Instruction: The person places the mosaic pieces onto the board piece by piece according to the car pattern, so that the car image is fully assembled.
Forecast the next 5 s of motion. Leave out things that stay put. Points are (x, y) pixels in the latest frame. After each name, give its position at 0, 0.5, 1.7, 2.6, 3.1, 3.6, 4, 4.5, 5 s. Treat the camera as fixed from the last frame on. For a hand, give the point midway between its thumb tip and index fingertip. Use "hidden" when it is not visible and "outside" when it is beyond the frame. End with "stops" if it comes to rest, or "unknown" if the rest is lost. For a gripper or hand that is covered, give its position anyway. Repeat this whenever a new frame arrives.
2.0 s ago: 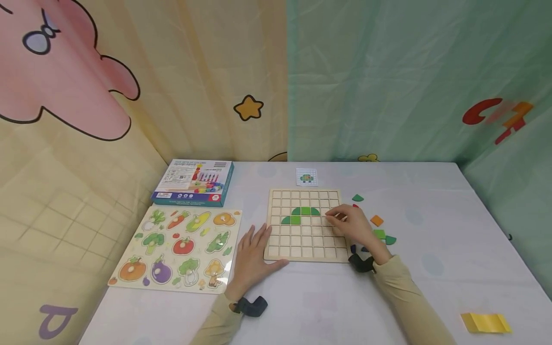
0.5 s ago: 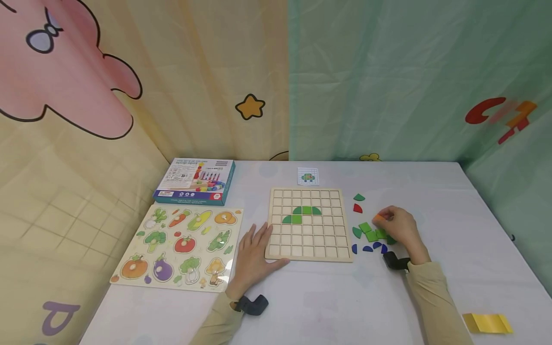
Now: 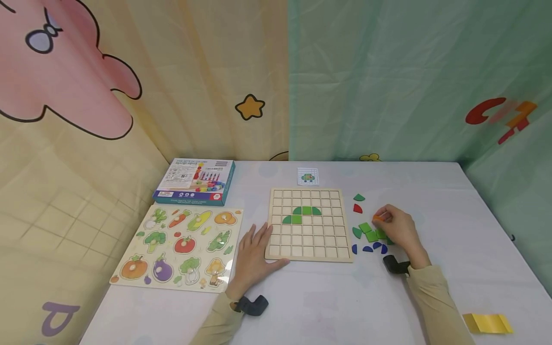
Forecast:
orange square tile: (378, 218) (354, 217) (315, 217) (307, 218) stops
right hand: (376, 220) (353, 219) (314, 218) (307, 218) (307, 217) (307, 220) (310, 222) (338, 214) (359, 209)

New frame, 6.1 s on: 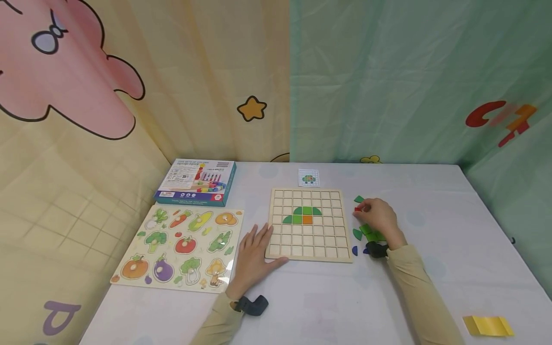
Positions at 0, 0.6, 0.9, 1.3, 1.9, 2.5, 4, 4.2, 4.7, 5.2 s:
red quarter-circle tile: (359, 209) (359, 212) (355, 212) (337, 214) (321, 217) stops
right hand: (357, 212) (359, 216) (353, 215) (336, 217) (319, 219) (316, 220) (341, 224) (357, 224) (387, 237) (395, 243)

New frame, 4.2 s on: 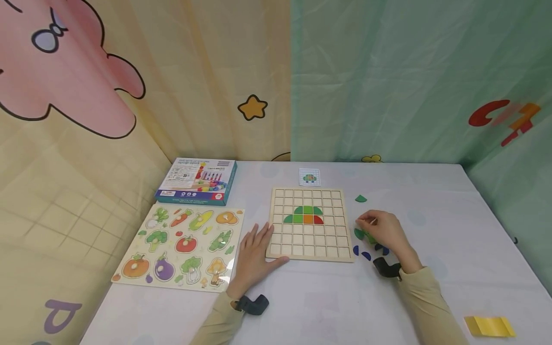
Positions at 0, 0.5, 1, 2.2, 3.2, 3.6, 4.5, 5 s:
dark green quarter-circle tile: (394, 241) (394, 241) (394, 239) (397, 233) (341, 218) (330, 219) stops
right hand: (358, 223) (389, 237) (396, 242) (397, 237) (342, 221) (330, 221) stops

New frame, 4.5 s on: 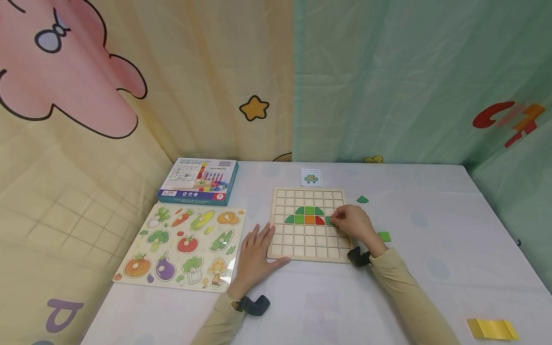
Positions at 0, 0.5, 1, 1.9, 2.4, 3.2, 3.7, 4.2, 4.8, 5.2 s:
dark green quarter-circle tile: (362, 199) (362, 199) (362, 199) (361, 200) (363, 205) (363, 208) (336, 210) (301, 224) (289, 227) (289, 227)
right hand: (330, 222) (331, 224) (341, 218) (361, 202) (364, 209) (363, 211) (336, 214) (301, 227) (288, 228) (288, 227)

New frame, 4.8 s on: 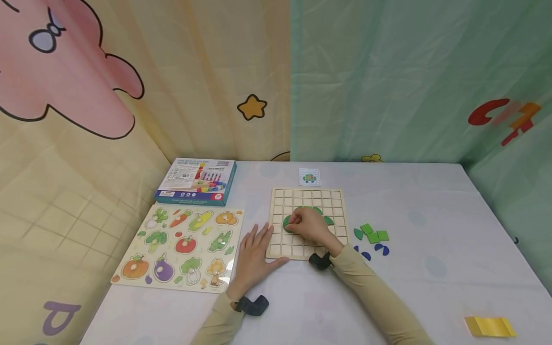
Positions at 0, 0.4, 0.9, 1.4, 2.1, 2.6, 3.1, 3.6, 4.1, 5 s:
light green square tile: (366, 229) (366, 229) (366, 229) (366, 229) (366, 229) (366, 229) (366, 229) (367, 227) (365, 224) (359, 217)
right hand: (286, 227) (287, 227) (287, 230) (286, 230) (294, 229) (336, 222) (366, 227) (370, 231) (365, 227) (359, 220)

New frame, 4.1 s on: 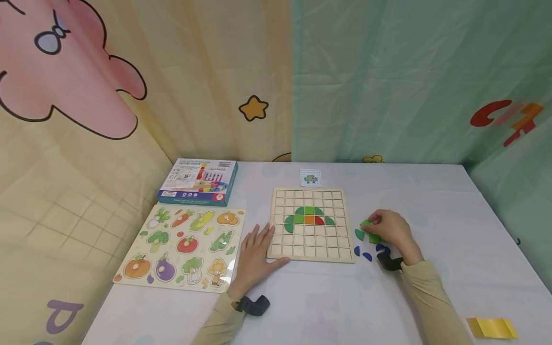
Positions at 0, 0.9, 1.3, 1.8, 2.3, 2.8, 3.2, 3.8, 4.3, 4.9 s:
light green square tile: (366, 224) (360, 218) (334, 220) (307, 227) (298, 228) stops
right hand: (366, 227) (360, 221) (332, 224) (306, 230) (298, 230) (298, 228) (298, 228) (300, 229) (340, 223) (370, 235)

